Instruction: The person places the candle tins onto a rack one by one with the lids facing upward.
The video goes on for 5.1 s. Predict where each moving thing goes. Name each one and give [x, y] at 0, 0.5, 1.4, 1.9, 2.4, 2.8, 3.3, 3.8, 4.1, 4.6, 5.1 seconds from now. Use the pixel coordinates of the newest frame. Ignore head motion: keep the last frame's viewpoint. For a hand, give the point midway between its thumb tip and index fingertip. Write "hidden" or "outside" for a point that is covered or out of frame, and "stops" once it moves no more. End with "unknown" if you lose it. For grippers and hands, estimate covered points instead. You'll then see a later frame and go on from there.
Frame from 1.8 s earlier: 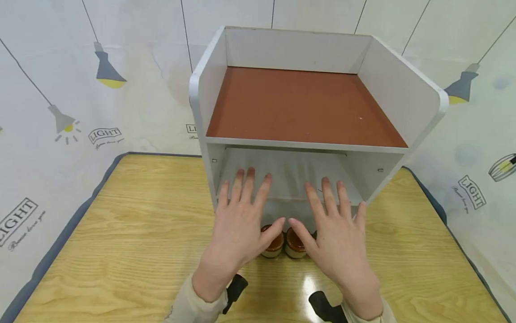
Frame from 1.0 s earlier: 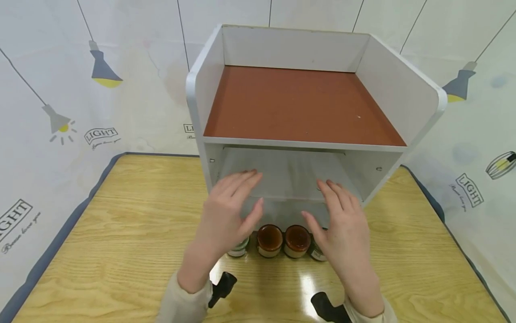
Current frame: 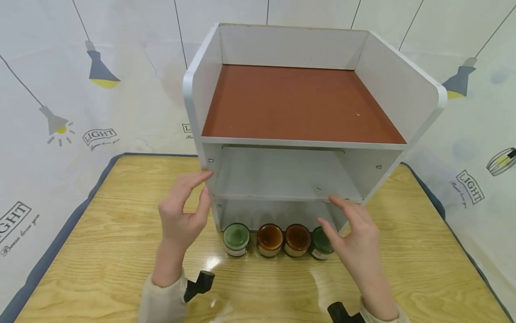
dark green candle jar: [322, 243] [322, 243] [322, 243] [322, 243] [323, 242] [323, 242] [325, 244] [331, 241] [332, 239] [338, 237] [342, 233]
left hand: [211, 180] [196, 176] [201, 171] [207, 172] stops
right hand: [322, 207] [329, 221] [328, 240] [325, 241] [322, 241] [320, 241] [324, 241] [330, 237] [333, 236] [338, 234] [344, 231]

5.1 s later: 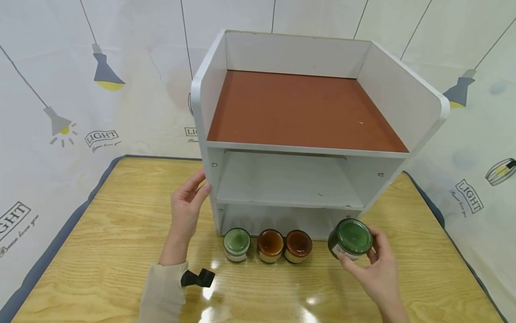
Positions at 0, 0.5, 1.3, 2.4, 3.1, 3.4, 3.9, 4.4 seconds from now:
dark green candle jar: [351, 240] [348, 237] [346, 226] [347, 196] [338, 186] [334, 182] [329, 170] [306, 160]
right hand: [345, 237] [344, 235] [342, 224] [342, 198] [334, 185] [329, 179] [326, 169] [314, 160]

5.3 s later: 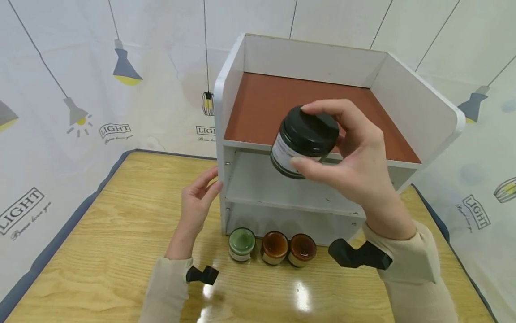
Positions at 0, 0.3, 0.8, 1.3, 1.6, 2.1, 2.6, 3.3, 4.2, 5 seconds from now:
dark green candle jar: [303, 143] [293, 132] [278, 121] [261, 114] [256, 115] [255, 112] stops
right hand: [300, 136] [294, 126] [277, 115] [260, 108] [255, 108] [260, 105] [258, 107] [296, 114] [308, 146] [313, 180]

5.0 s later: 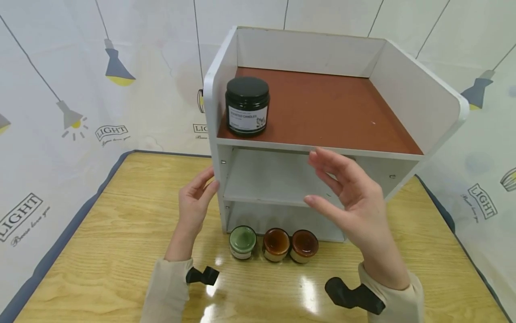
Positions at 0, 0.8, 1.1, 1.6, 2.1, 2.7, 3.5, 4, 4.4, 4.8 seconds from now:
right hand: [309, 177] [311, 197] [311, 205] [308, 216] [307, 230] [312, 240] [315, 240] [311, 243] [307, 245] [304, 244]

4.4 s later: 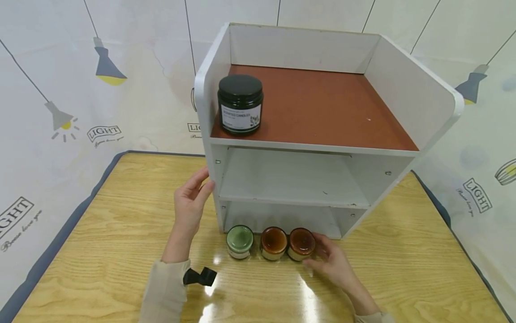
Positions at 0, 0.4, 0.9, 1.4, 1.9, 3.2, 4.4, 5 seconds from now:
amber candle jar: [301, 244] [301, 244] [300, 245] [300, 246] [302, 248] [319, 238] [332, 206] [331, 191]
right hand: [304, 243] [302, 243] [300, 244] [299, 244] [300, 246] [317, 236] [326, 207] [326, 190]

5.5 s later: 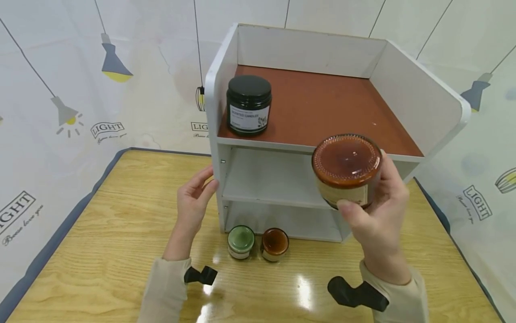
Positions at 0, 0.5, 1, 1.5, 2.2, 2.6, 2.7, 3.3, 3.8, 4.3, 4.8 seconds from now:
amber candle jar: [347, 172] [355, 150] [344, 143] [332, 125] [311, 111] [305, 109] [303, 109] [298, 108] stops
right hand: [339, 172] [357, 150] [355, 138] [330, 112] [305, 99] [299, 97] [296, 98] [289, 97] [289, 98] [308, 94] [322, 106]

